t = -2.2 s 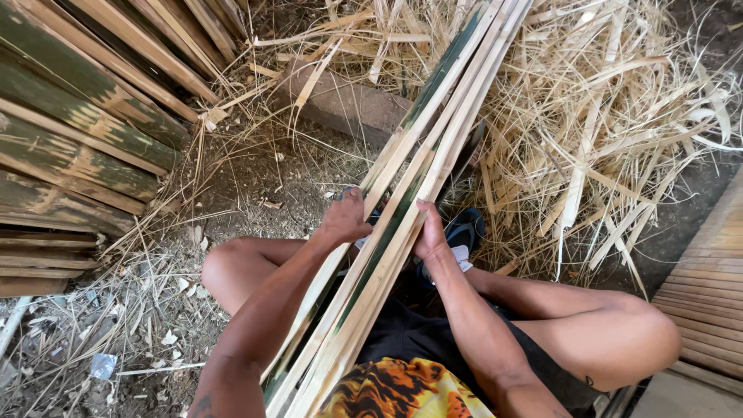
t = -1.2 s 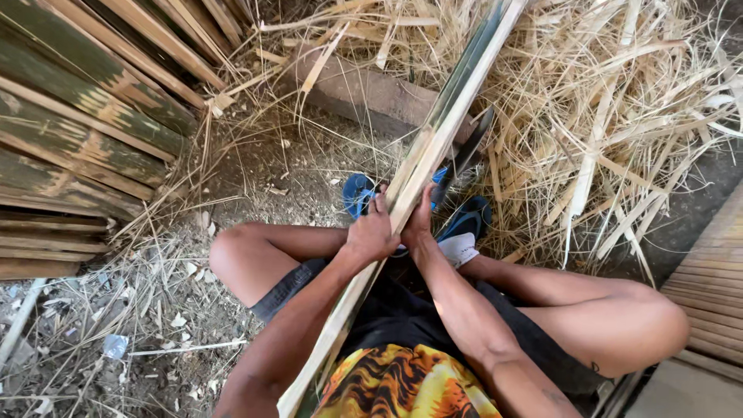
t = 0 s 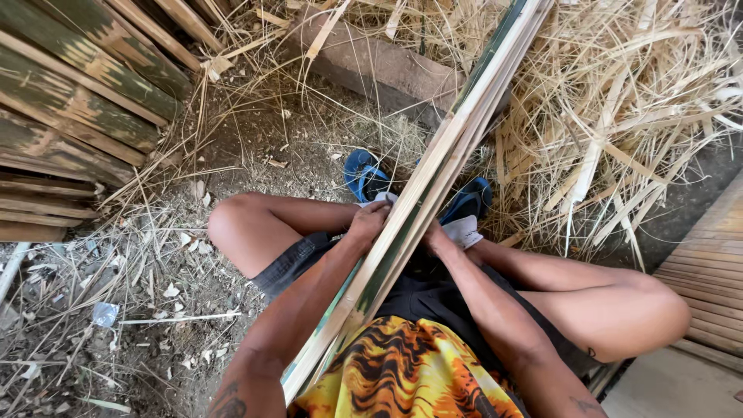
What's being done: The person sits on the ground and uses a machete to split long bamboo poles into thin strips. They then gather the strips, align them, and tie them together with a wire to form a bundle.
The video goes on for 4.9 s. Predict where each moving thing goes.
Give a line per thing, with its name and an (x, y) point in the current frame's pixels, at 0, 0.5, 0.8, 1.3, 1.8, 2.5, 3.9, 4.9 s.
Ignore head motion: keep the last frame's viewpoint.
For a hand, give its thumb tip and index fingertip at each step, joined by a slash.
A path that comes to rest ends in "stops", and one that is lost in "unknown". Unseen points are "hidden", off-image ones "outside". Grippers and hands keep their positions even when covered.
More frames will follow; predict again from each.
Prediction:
bundle of bamboo strips: (433, 176) (439, 165) (444, 160) (441, 163) (433, 173) (427, 177) (420, 165) (440, 156)
dark tie wire: hidden hidden hidden (410, 218) (409, 215) (399, 211) (392, 199) (414, 219)
left hand: (388, 205)/(391, 206) (390, 208)/(394, 210) (380, 189)/(382, 188) (402, 213)/(398, 206) (394, 201)/(392, 202) (368, 188)/(369, 192) (391, 206)/(394, 205) (404, 219)/(404, 219)
right hand: (409, 215)/(404, 208) (405, 209)/(398, 209) (427, 250)/(436, 253) (369, 190)/(372, 188) (408, 236)/(406, 216) (431, 235)/(427, 244) (398, 196)/(400, 202) (394, 188)/(396, 189)

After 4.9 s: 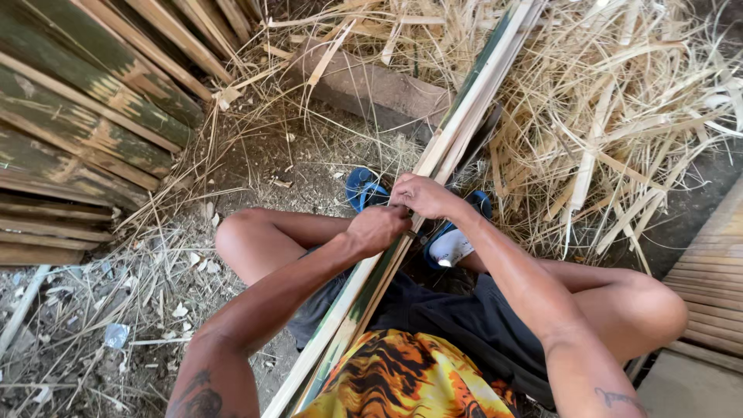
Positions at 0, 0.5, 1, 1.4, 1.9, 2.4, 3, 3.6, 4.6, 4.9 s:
bundle of bamboo strips: (434, 168) (434, 172) (432, 175) (424, 190) (420, 192) stops
dark tie wire: (411, 230) (406, 226) (407, 227) (402, 232) stops
left hand: (402, 230)/(401, 230) (399, 228)/(398, 218) (398, 229)/(396, 226) (397, 228)/(393, 234) (386, 223)/(386, 216) (400, 228)/(396, 237) (387, 225)/(391, 227) (392, 235)/(393, 226) (392, 228)/(398, 220) (391, 229)/(392, 224)
right hand: (391, 200)/(393, 202) (408, 213)/(408, 207) (410, 219)/(414, 216) (393, 245)/(411, 244) (405, 234)/(410, 236) (410, 235)/(413, 242) (403, 230)/(402, 233) (405, 228)/(412, 224) (404, 221)/(404, 216) (404, 233)/(410, 218)

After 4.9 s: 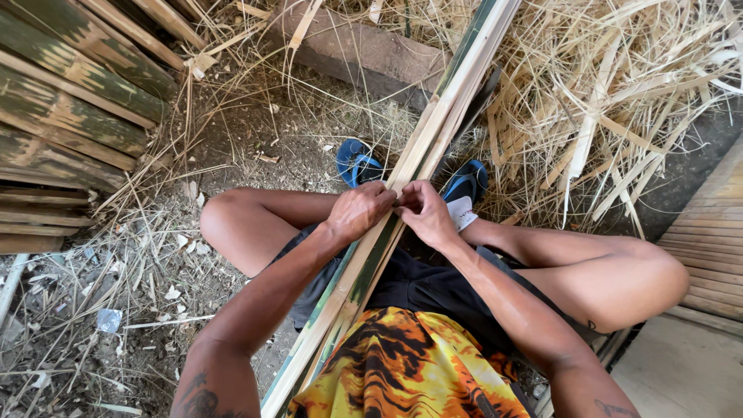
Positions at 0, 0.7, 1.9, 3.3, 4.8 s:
bundle of bamboo strips: (414, 165) (413, 170) (422, 149) outside outside
left hand: (388, 205)/(389, 199) (391, 204)/(389, 206) (421, 172)/(404, 150) outside outside
right hand: (402, 208)/(407, 192) (391, 211)/(400, 207) (432, 163)/(434, 179) (383, 14)/(379, 47) outside

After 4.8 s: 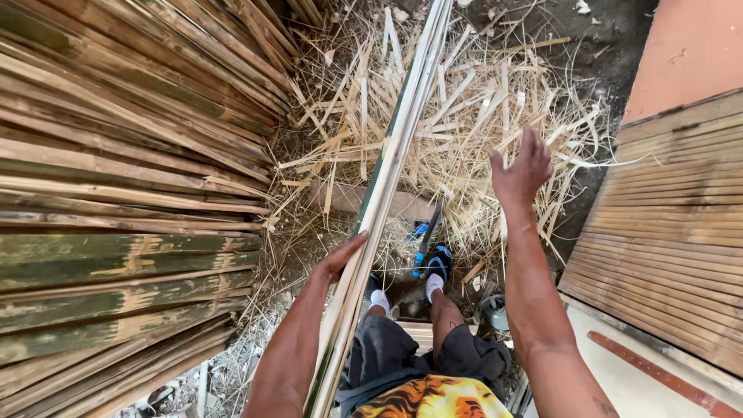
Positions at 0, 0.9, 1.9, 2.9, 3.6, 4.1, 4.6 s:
bundle of bamboo strips: (388, 174) (379, 154) (220, 204) (38, 296) (126, 243) outside outside
left hand: (365, 237)/(364, 242) (352, 329)/(311, 299) (291, 309)/(232, 281) outside (208, 286)/(112, 272) outside outside
right hand: (491, 154)/(516, 134) (354, 226)/(355, 229) (183, 307)/(199, 254) (97, 319)/(89, 280) (107, 267)/(112, 204) outside/(19, 345) outside

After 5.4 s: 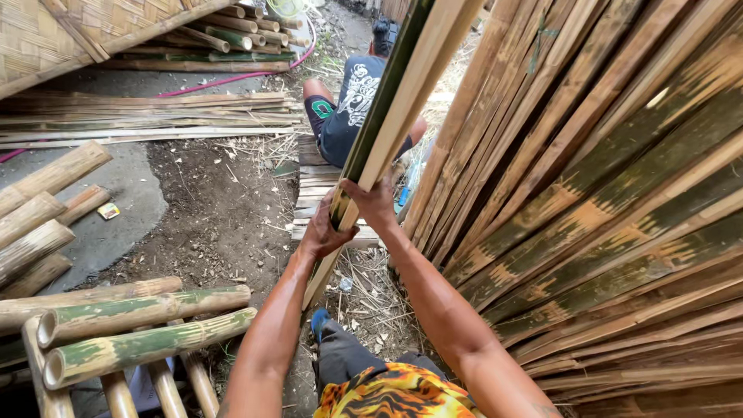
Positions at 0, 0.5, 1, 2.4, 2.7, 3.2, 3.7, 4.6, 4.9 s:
bundle of bamboo strips: (374, 149) (320, 123) (252, 53) outside outside outside outside outside outside
left hand: (356, 229)/(335, 187) (314, 177)/(299, 145) (267, 80)/(253, 51) (191, 16)/(194, 0) outside outside (166, 19)/outside outside outside
right hand: (345, 183)/(358, 170) (306, 134)/(317, 127) (244, 17)/(254, 16) outside outside outside outside/(177, 4) outside outside

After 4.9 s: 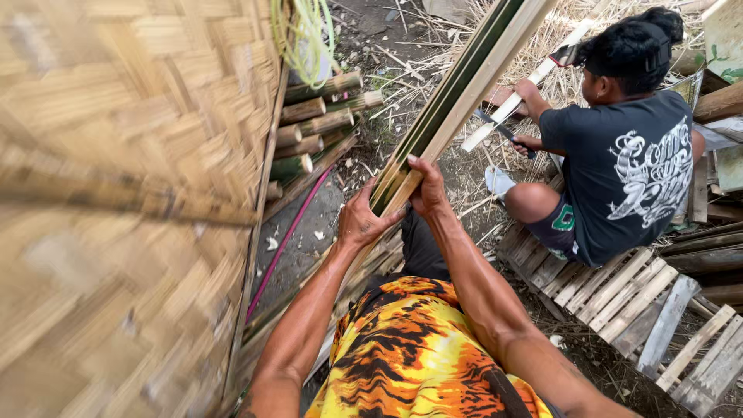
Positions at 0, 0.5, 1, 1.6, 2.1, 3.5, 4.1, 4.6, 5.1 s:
bundle of bamboo strips: (424, 149) outside outside outside outside outside outside outside outside
left hand: (400, 216)/(376, 178) (448, 29)/(429, 8) outside outside outside outside outside outside outside
right hand: (412, 161)/(407, 155) (460, 6)/(456, 9) outside outside outside outside outside outside outside

